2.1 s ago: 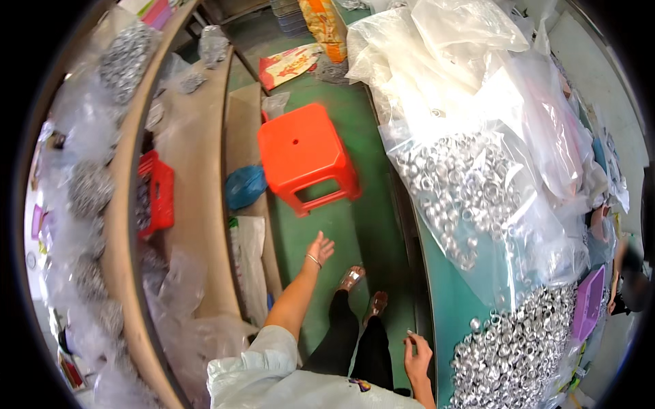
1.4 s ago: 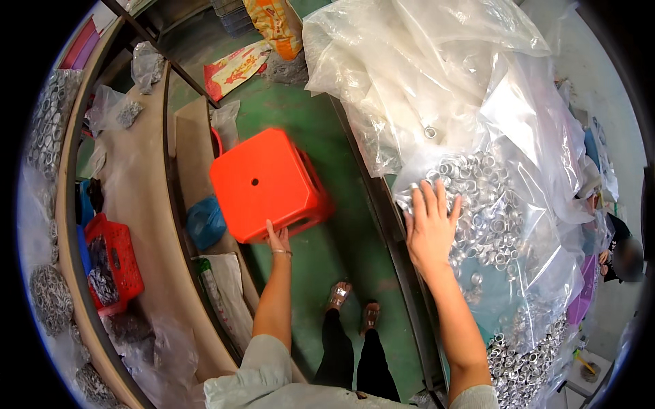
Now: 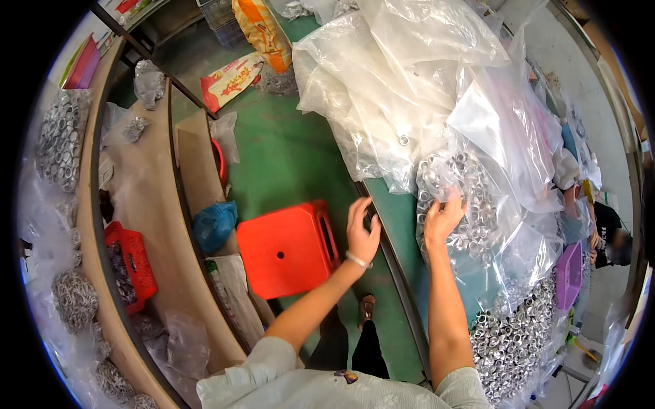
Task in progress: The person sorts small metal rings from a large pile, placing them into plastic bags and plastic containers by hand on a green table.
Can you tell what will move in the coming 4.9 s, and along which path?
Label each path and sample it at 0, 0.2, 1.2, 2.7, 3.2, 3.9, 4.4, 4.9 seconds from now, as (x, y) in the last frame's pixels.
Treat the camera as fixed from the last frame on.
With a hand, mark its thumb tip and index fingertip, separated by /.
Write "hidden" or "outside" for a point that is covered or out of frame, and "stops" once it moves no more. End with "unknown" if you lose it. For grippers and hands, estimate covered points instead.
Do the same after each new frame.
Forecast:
clear plastic bag of metal rings: (461, 210) (462, 208) (463, 212) (484, 240) (478, 253) (461, 250) (465, 251) (465, 243)
left hand: (374, 218)/(371, 199) (396, 166)/(401, 148) (435, 178)/(419, 181) (382, 175)/(388, 166) (466, 201)/(463, 181) (471, 186)/(471, 179) (450, 177)/(449, 175) (457, 173)/(459, 170)
right hand: (440, 199)/(446, 187) (452, 201)/(460, 191) (452, 218)/(465, 208) (471, 347)/(468, 343) (445, 340)/(438, 336) (429, 331)/(417, 328) (458, 332)/(451, 328) (465, 202)/(463, 194)

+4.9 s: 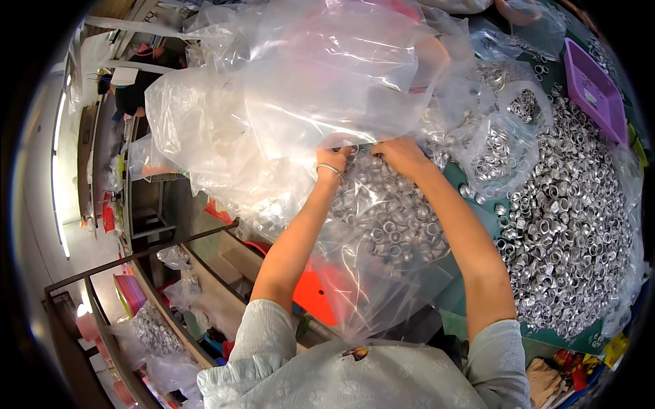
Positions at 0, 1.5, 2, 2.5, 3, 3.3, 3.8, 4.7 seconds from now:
handful of silver rings: hidden (330, 164) (337, 220) (417, 266) (482, 343) (500, 366) (523, 392) hidden
left hand: (350, 145)/(350, 141) (334, 147)/(338, 141) (324, 206)/(340, 200) (420, 241)/(445, 248) (484, 317)/(507, 320) (508, 343)/(522, 344) (525, 394)/(544, 383) (522, 364)/(528, 363)
right hand: (385, 157)/(377, 152) (367, 155)/(360, 147) (370, 146)/(372, 137) (414, 274)/(425, 256) (520, 355)/(528, 320) (527, 374)/(540, 344) (538, 384)/(547, 364) (567, 347)/(564, 346)

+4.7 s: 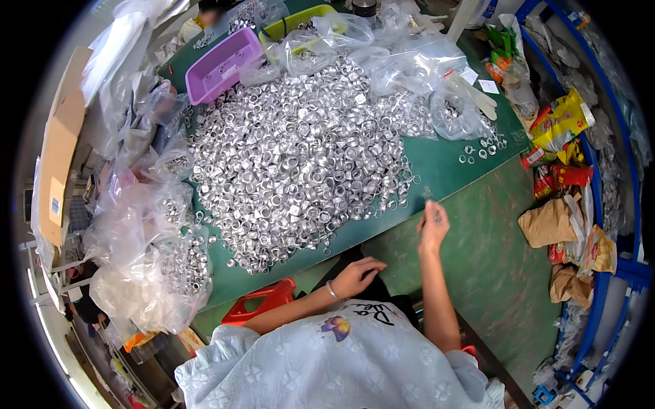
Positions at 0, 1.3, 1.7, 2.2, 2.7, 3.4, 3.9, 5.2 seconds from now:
few silver rings: hidden (481, 155) (481, 155) (479, 156) (483, 156) (486, 175) (485, 166) (476, 159)
silver metal ring: hidden hidden hidden hidden hidden (495, 150) (512, 134) hidden
left hand: (374, 272)/(383, 265) (460, 173)/(456, 155) (470, 164)/(467, 147) (477, 166)/(475, 152) (479, 166)/(480, 152) (483, 168)/(484, 164) (479, 163)/(477, 153) (483, 157)/(477, 152)
right hand: (429, 202)/(427, 205) (494, 118)/(497, 110) (498, 117)/(500, 106) (503, 135)/(504, 128) (486, 159)/(489, 150) (493, 150)/(498, 143) (509, 140)/(511, 133) (486, 150)/(483, 142)

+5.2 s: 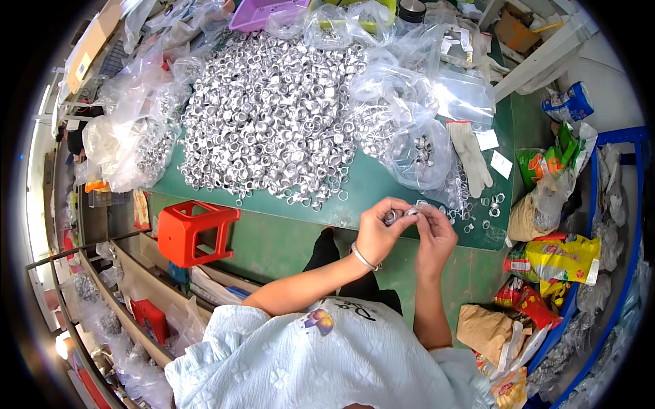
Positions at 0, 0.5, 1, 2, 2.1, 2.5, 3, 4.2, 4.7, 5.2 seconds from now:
few silver rings: (395, 216) (372, 217) (342, 212) (311, 253) (310, 257) (301, 249) (303, 248) (322, 75) hidden hidden
left hand: (410, 220)/(408, 211) (376, 220)/(380, 213) (358, 227)/(359, 196) (336, 273)/(337, 240) (332, 274)/(335, 242) (327, 267)/(328, 238) (326, 266)/(333, 240) (325, 71)/(328, 63) outside outside
right hand: (419, 216)/(421, 207) (393, 211)/(395, 201) (366, 213)/(371, 203) (330, 260)/(336, 261) (327, 263)/(335, 265) (322, 257)/(323, 252) (319, 259)/(323, 252) (378, 201)/(377, 197) (372, 205)/(375, 200) (370, 211)/(376, 201)

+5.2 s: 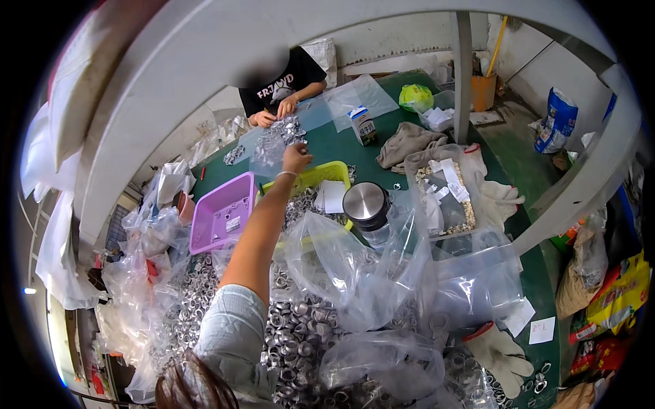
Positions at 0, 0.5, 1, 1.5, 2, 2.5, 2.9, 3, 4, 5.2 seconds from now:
left hand: (312, 157)/(309, 147) (310, 159)/(308, 150) (312, 159)/(311, 148) (306, 214)/(316, 200) outside outside outside outside outside outside

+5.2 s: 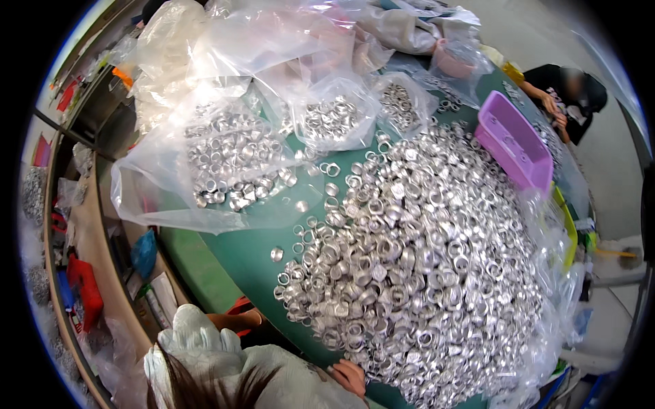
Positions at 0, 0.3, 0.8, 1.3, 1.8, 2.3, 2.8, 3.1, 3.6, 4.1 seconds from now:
red plastic stool: (242, 310) (266, 311) hidden hidden hidden hidden hidden hidden hidden hidden
square-faced silver ring: hidden hidden hidden hidden hidden hidden (401, 372) outside (448, 392) hidden
silver metal ring: hidden hidden hidden hidden hidden hidden hidden hidden (426, 373) (440, 375)
left hand: (267, 320)/(268, 319) (280, 300)/(281, 300) (306, 328)/(315, 323) (353, 358)/(382, 355) (351, 353)/(380, 351) (354, 362)/(377, 355) (362, 363)/(380, 362) (378, 373)/(394, 374) (414, 381)/(431, 380) (433, 378)/(444, 374)
right hand: (330, 376)/(332, 370) (346, 367)/(345, 367) (378, 359)/(381, 361) (360, 351)/(394, 349) (358, 353)/(389, 343) (380, 369)/(397, 366) (401, 379)/(412, 381) (449, 407)/(458, 400) (441, 389)/(455, 390) (443, 385)/(453, 387)

